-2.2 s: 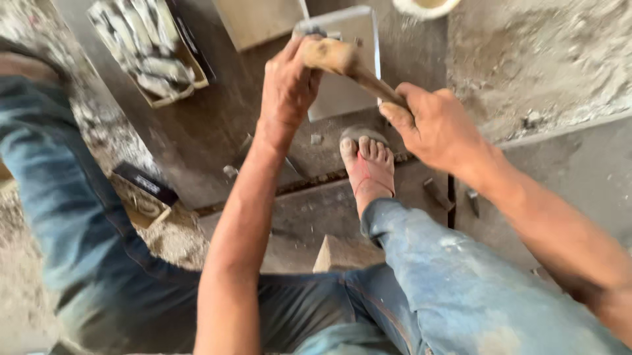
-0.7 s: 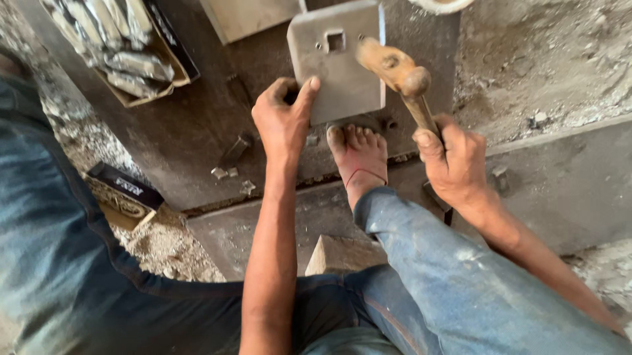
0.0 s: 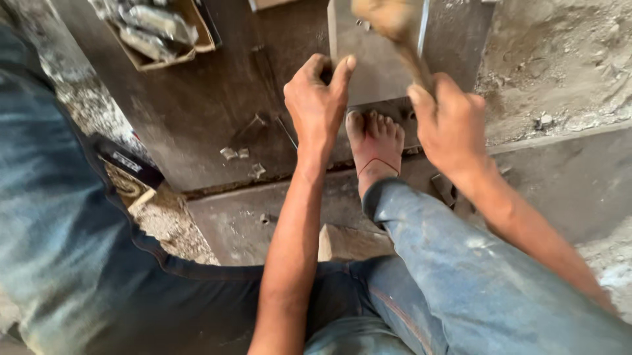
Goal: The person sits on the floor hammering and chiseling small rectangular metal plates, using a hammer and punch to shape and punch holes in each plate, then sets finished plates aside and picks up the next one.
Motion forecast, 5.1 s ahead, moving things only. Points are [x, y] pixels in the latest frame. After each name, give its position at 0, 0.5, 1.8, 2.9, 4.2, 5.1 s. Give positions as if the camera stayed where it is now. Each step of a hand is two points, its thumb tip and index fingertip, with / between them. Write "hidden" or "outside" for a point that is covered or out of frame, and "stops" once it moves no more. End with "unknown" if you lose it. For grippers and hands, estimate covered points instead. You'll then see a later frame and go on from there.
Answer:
wooden-handled hammer: [403, 39] [399, 40] [424, 62] [397, 50] [400, 71] [457, 89]
metal plate with square hole: [375, 51] [373, 52] [366, 56] [369, 56] [331, 48] [246, 116]
thin pointed metal punch: [288, 130] [287, 130] [283, 125] [283, 121] [282, 122] [299, 139]
left hand: [349, 58]/[330, 71] [348, 59]/[331, 72] [341, 63]/[324, 80] [341, 68]/[325, 84] [336, 105]/[346, 83] [250, 162]/[259, 144]
right hand: [408, 84]/[421, 86] [412, 87]/[430, 98] [422, 98]/[433, 100] [412, 84]/[428, 97] [405, 111]/[422, 118] [428, 113]/[442, 95]

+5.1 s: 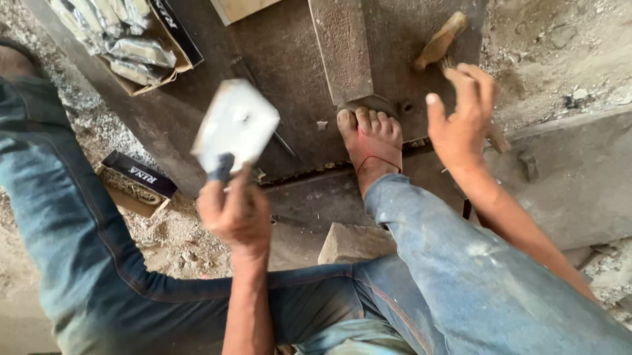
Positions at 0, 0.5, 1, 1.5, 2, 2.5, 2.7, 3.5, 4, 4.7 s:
metal plate with square hole: [235, 126] [184, 137] stops
metal plate with square hole: [247, 8] [247, 8] outside outside outside outside outside [332, 145] [338, 149] [343, 142]
left hand: [249, 167]/[254, 150] outside outside outside outside outside outside [321, 146]/[290, 83] [342, 162]/[315, 93] [356, 155]/[314, 95]
right hand: [436, 100]/[450, 79] [366, 103]/[372, 77] [381, 115]/[388, 97] [384, 113]/[389, 95] [384, 114]/[389, 98] [385, 113]/[391, 98] [386, 113]/[391, 98] [340, 188]/[323, 116] [353, 191]/[330, 117] [361, 157]/[341, 136]

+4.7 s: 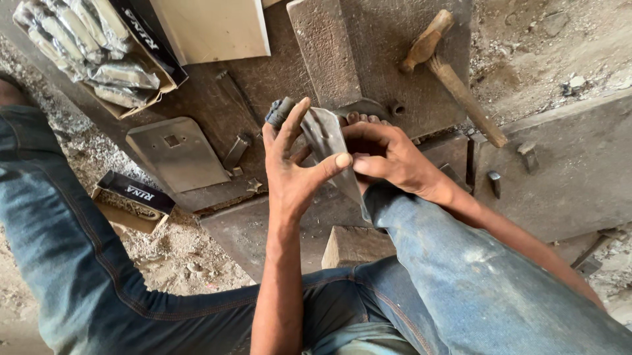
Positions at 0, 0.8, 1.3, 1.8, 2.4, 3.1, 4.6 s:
metal plate with square hole: [334, 153] [329, 151] [331, 158] [324, 152] [278, 168] [261, 154] [329, 167]
metal plate with square hole: hidden hidden [343, 153] [342, 151] [332, 138] [351, 116] [326, 55]
thick steel chisel: [236, 96] [236, 96] [236, 96] [236, 96] [236, 96] [236, 96] [220, 91]
left hand: [350, 161]/[305, 103] [343, 153]/[308, 109] [347, 164]/[316, 117] [341, 155]/[302, 112] [250, 155]/[254, 156] [226, 153]/[240, 158] [249, 95]/[230, 94]
right hand: [356, 163]/[335, 141] [352, 163]/[335, 143] [357, 171]/[337, 148] [349, 161]/[339, 141] [356, 138]/[370, 137] [402, 94]/[394, 96] [370, 46]/[381, 53]

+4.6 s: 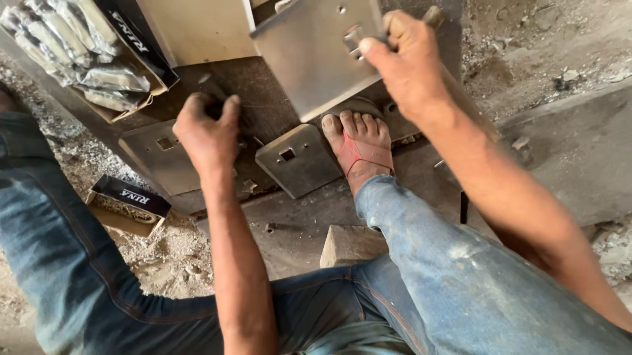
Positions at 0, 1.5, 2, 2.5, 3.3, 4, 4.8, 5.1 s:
metal plate with square hole: [318, 54] [325, 25] [303, 27] [320, 56] [344, 56] [329, 87] [336, 79] [339, 72]
thick steel chisel: [211, 93] [304, 63] [339, 61] [319, 129] [340, 106] [317, 123] [325, 118] [321, 112]
left hand: [242, 95]/[223, 95] [329, 50]/[315, 32] [340, 71]/[340, 45] [336, 130]/[317, 95] [344, 113]/[326, 98] [329, 112]/[306, 125] [340, 107]/[323, 114] [341, 102]/[325, 106]
right hand: [362, 44]/[373, 51] [356, 49]/[375, 50] [360, 49]/[370, 52] [371, 65]/[364, 66] [366, 38]/[372, 44] [352, 58]/[354, 52] [363, 50]/[365, 41] [365, 51]/[366, 43]

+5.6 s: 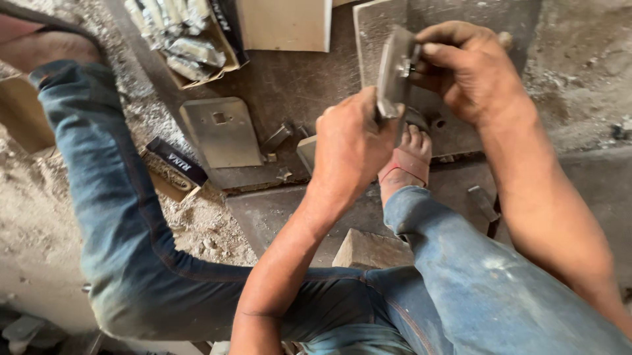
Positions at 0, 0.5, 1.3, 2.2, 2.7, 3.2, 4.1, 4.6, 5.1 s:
wooden-handled hammer: [504, 41] [504, 41] [504, 41] [504, 41] [504, 41] [504, 41] [504, 41] [504, 41] [481, 81]
metal plate with square hole: [395, 77] [393, 89] [399, 86] [403, 112] [405, 118] [407, 114] [403, 86] [374, 44] [392, 57]
thick steel chisel: [388, 110] [371, 118] [368, 119] [350, 127] [357, 129] [371, 146] [340, 119] [314, 68] [298, 70]
left hand: [397, 108]/[379, 109] [393, 113]/[370, 121] [384, 111]/[365, 120] [374, 126]/[353, 144] [383, 137]/[358, 153] [384, 143]/[356, 144] [371, 103]/[358, 118] [339, 59]/[324, 82] [291, 60]/[290, 53]
right hand: [424, 46]/[420, 39] [421, 68]/[416, 63] [406, 72]/[418, 63] [413, 105]/[427, 95] [421, 105]/[427, 102] [438, 102]/[435, 97] [476, 76]/[481, 82] [485, 107]/[510, 92] [467, 114]/[477, 120]

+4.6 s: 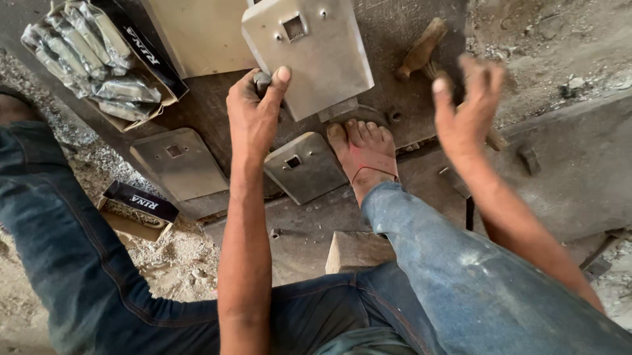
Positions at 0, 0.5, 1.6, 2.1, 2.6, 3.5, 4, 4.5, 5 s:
wooden-handled hammer: [431, 65] [426, 69] [419, 59] [595, 111] [560, 21] [419, 61] [392, 25] [378, 34] [377, 39]
metal plate with square hole: [309, 54] [330, 65] [330, 65] [330, 65] [330, 65] [311, 50] [315, 54] [317, 50] [331, 53]
thin pointed metal punch: hidden [230, 105] hidden [333, 7] outside [255, 77] [262, 69] [264, 67] [284, 60]
thick steel chisel: [262, 82] [246, 88] hidden hidden hidden hidden hidden hidden hidden
left hand: [284, 69]/[276, 94] [235, 79]/[234, 72] [320, 8]/[307, 5] [335, 21]/outside [328, 4]/outside [289, 61]/[281, 69] [294, 62]/[287, 75] [301, 60]/[292, 77] [314, 53]/[303, 77]
right hand: [441, 87]/[461, 68] [424, 99]/[435, 102] [427, 92]/[441, 76] [560, 105]/[508, 114] [557, 58]/[502, 93] [428, 93]/[440, 112] [401, 67]/[416, 76] [395, 73]/[419, 90] [394, 71]/[405, 69]

